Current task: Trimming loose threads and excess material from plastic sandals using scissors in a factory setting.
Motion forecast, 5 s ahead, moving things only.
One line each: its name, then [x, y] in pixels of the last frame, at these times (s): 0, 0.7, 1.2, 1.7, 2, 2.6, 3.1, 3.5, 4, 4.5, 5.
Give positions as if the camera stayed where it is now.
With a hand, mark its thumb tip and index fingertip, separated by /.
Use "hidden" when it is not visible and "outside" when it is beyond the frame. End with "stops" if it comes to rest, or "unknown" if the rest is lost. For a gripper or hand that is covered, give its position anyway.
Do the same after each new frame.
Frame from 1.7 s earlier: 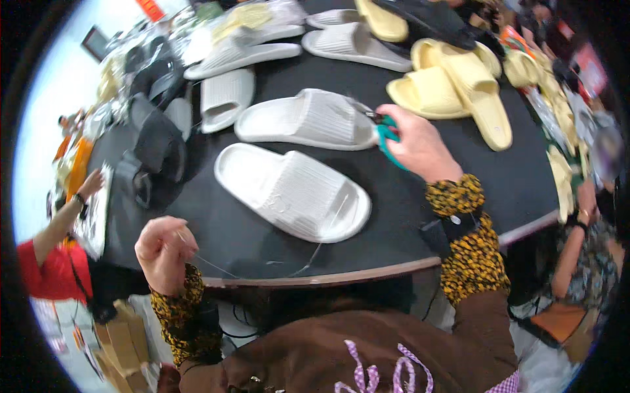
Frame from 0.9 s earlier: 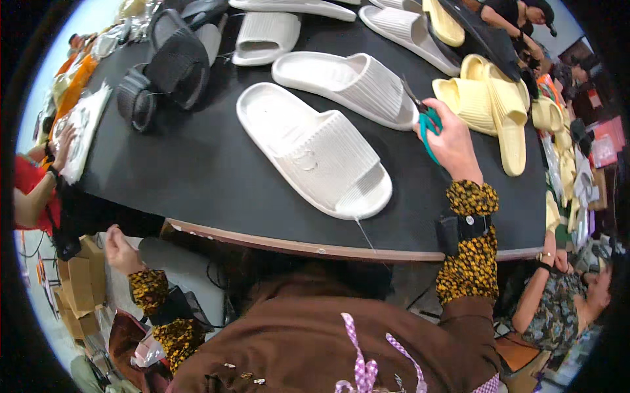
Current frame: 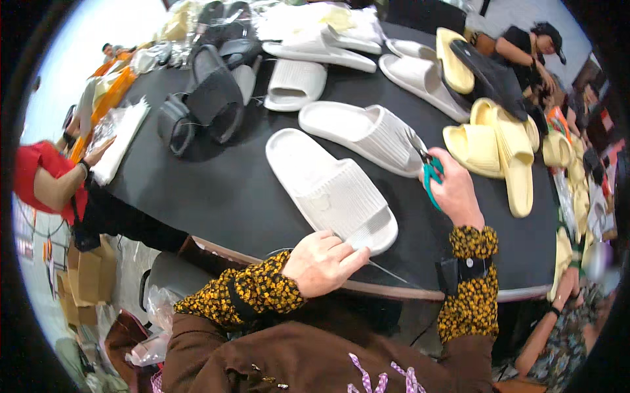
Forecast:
teal-handled scissors: [429, 169] [436, 170] [431, 168] [428, 165] [428, 163] [430, 162] [419, 167] [421, 164] [432, 156] [447, 159] [462, 154]
white ribbed sandal: [332, 192] [332, 192] [332, 192] [332, 192] [344, 179] [373, 137] [369, 133] [368, 137] [366, 161] [371, 161] [366, 190]
white ribbed sandal: [362, 136] [362, 136] [362, 136] [362, 136] [366, 132] [341, 88] [341, 81] [349, 81] [373, 98] [383, 100] [384, 120]
thin plastic string: [384, 270] [166, 233] hidden hidden hidden hidden hidden hidden hidden hidden hidden
left hand: [352, 259]/[360, 250] [167, 244]/[166, 245] [173, 191]/[172, 183] [351, 167]/[350, 138] [367, 156]/[365, 131] [369, 127]/[361, 102] [368, 126]/[352, 90] [363, 139]/[354, 95] [369, 162]/[368, 121] [376, 171]/[380, 129] [378, 194]/[394, 156]
right hand: [427, 172]/[431, 154] [429, 171]/[436, 152] [431, 172]/[435, 155] [430, 168]/[434, 152] [429, 168]/[434, 150] [420, 167]/[430, 147] [413, 175]/[420, 154] [417, 169]/[424, 153] [424, 164]/[435, 145] [435, 157]/[448, 141] [450, 146]/[461, 135]

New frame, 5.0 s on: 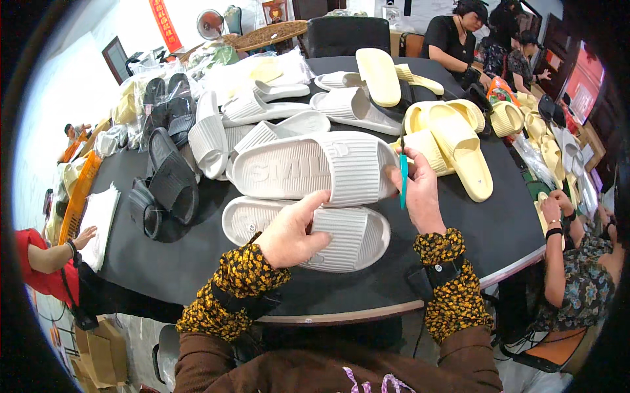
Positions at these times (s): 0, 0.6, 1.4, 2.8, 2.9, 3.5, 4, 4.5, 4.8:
teal-handled scissors: [404, 169] [434, 156] [416, 164] [504, 180] [510, 184] [505, 183] [514, 187] [463, 187] [387, 215]
white ribbed sandal: [317, 236] [286, 244] [298, 230] [399, 180] [411, 177] [452, 178] stops
white ribbed sandal: [315, 168] [348, 160] [344, 198] [445, 175] [453, 175] [484, 188] stops
light grey ribbed sandal: [208, 136] [208, 136] [208, 136] [208, 136] [208, 136] [238, 154] [406, 160] [372, 197] [372, 197]
light grey ribbed sandal: [279, 132] [279, 132] [279, 132] [279, 132] [279, 132] [290, 159] [347, 132] [358, 148] [358, 148]
left hand: [329, 236]/[335, 196] [294, 261]/[306, 234] [255, 253]/[266, 244] [226, 206]/[225, 183] [223, 197]/[221, 175] [242, 137]/[245, 117] [407, 126]/[415, 116] [273, 108]/[267, 91] [247, 119]/[228, 99]
right hand: [389, 166]/[398, 151] [422, 155]/[426, 140] [406, 174]/[403, 157] [497, 173]/[495, 160] [504, 173]/[505, 162] [496, 179]/[504, 163] [506, 176]/[515, 155] [448, 187]/[455, 159] [375, 229]/[377, 193]

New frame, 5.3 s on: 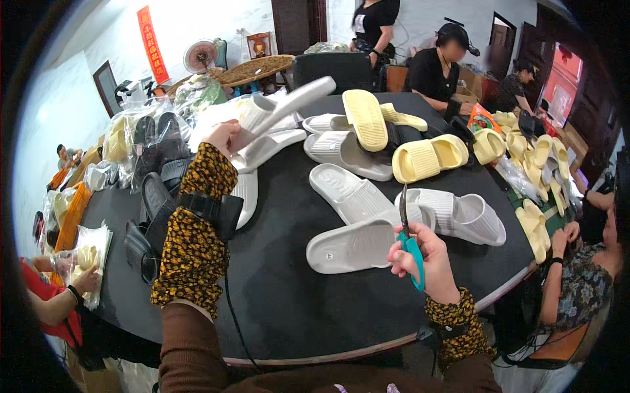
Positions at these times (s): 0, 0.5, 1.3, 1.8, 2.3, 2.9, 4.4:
teal-handled scissors: [408, 246] [447, 254] [466, 258] [440, 259] [443, 256] [439, 263] [457, 226]
light grey ribbed sandal: [364, 244] [364, 244] [364, 244] [375, 236] [422, 212] [445, 191] [448, 189]
light grey ribbed sandal: [278, 108] [393, 78] [426, 139] stops
light grey ribbed sandal: [268, 147] [341, 134] [484, 159] stops
left hand: [236, 127]/[238, 121] [348, 84]/[348, 77] [333, 205]/[321, 176] [333, 260]/[335, 215] [382, 234]/[371, 209] [421, 226]/[404, 203] [312, 373]/[331, 287]
right hand: [396, 253]/[394, 229] [437, 261]/[438, 237] [458, 263]/[457, 243] [430, 264]/[429, 243] [433, 260]/[432, 241] [430, 265]/[430, 248] [451, 219]/[452, 208]

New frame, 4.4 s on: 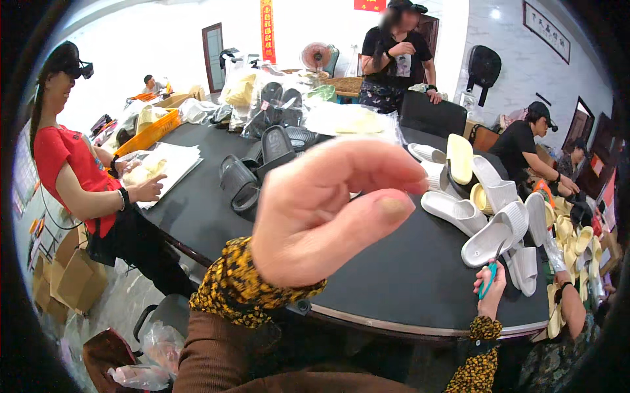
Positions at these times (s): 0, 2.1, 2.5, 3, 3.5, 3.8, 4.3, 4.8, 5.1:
teal-handled scissors: [488, 277] [489, 286] [496, 247] [422, 243] [421, 243] [421, 244] [415, 247] [420, 243] [424, 239]
tied pair of black sandals: [258, 169] [258, 169] [258, 169] [248, 177] [249, 188] [250, 188] [264, 192] [273, 200] [300, 194]
left hand: [392, 191]/[409, 171] [362, 266]/[369, 254] [308, 208]/[312, 199] [222, 164]/[214, 158] [234, 178]/[234, 173] [229, 174]/[223, 171] [255, 177]/[254, 167] [271, 171]/[268, 168] [275, 165]/[280, 167]
right hand: [486, 268]/[490, 260] [485, 274]/[490, 265] [492, 239]/[494, 228] [414, 241]/[414, 231] [414, 241]/[413, 232] [413, 243]/[412, 234] [407, 248]/[406, 238] [412, 243]/[411, 234] [417, 237]/[416, 229]

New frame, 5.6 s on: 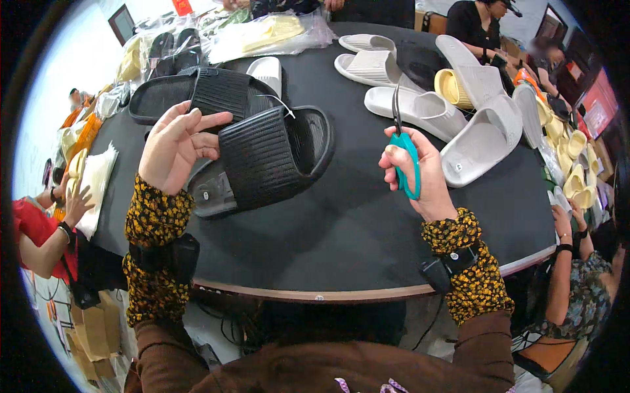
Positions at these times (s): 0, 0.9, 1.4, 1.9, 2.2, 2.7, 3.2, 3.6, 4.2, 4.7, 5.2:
teal-handled scissors: [403, 147] [380, 157] [376, 160] [393, 155] [384, 154] [388, 154] [398, 164] [390, 164] [385, 169] [397, 158] [410, 150]
tied pair of black sandals: [241, 133] [442, 42] [435, 55] [430, 66] stops
pale yellow ribbed sandal: hidden hidden hidden [295, 111] [277, 114] [290, 120] [253, 152] [263, 208] [258, 209] [300, 213] [312, 202]
pale yellow ribbed sandal: hidden hidden hidden [330, 85] [303, 93] [307, 94] [287, 104] [281, 130] [282, 131] [324, 153] [341, 153]
thin plastic string: hidden hidden hidden hidden hidden hidden hidden [236, 163] [236, 157] [284, 126] [294, 128]
left hand: [193, 111]/[199, 103] outside [446, 56]/[428, 46] [306, 89]/[307, 60] [248, 90]/[249, 74] [272, 104]/[265, 91] [231, 153]/[232, 121] [245, 210]/[246, 202] [229, 150]/[233, 140] [279, 105]/[292, 102] [294, 125]/[298, 125]
right hand: [389, 147]/[386, 135] [371, 149]/[364, 155] [366, 150]/[359, 153] [379, 148]/[374, 148] [360, 140]/[358, 143] [380, 142]/[375, 147] [386, 152]/[382, 154] [379, 161]/[374, 158] [371, 170]/[366, 164] [385, 156]/[379, 148] [399, 149]/[384, 135]

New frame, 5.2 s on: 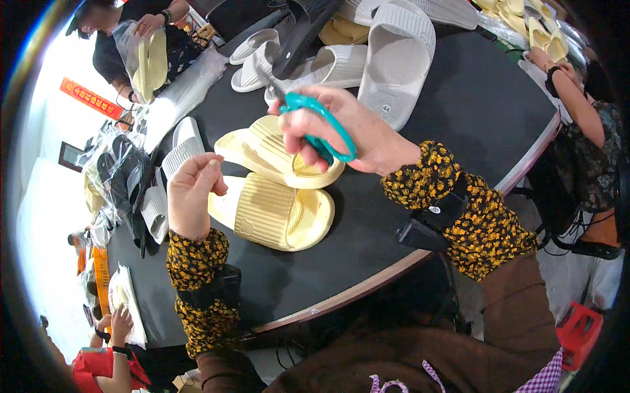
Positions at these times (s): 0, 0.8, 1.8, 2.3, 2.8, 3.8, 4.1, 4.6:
teal-handled scissors: [305, 114] [284, 184] [282, 172] [301, 130] [305, 156] [329, 133] [333, 138] [315, 151]
pale yellow ribbed sandal: [278, 152] [273, 140] [273, 139] [279, 150] [275, 150] [289, 133] [290, 136] [284, 149]
thin plastic string: [210, 165] [223, 159] [228, 162] [243, 166] [208, 152] [176, 339] [200, 344] hidden
left hand: [213, 160]/[220, 157] [213, 169]/[221, 165] [218, 170]/[227, 168] [234, 168]/[240, 166] [200, 164]/[205, 161] [192, 359]/[194, 358] [215, 358]/[216, 356] [217, 358]/[214, 357]
right hand: [286, 123]/[276, 119] [271, 206]/[269, 202] [274, 187]/[265, 188] [297, 144]/[288, 113] [316, 159]/[299, 138] [329, 139]/[307, 119] [332, 146]/[310, 124] [320, 156]/[301, 136]

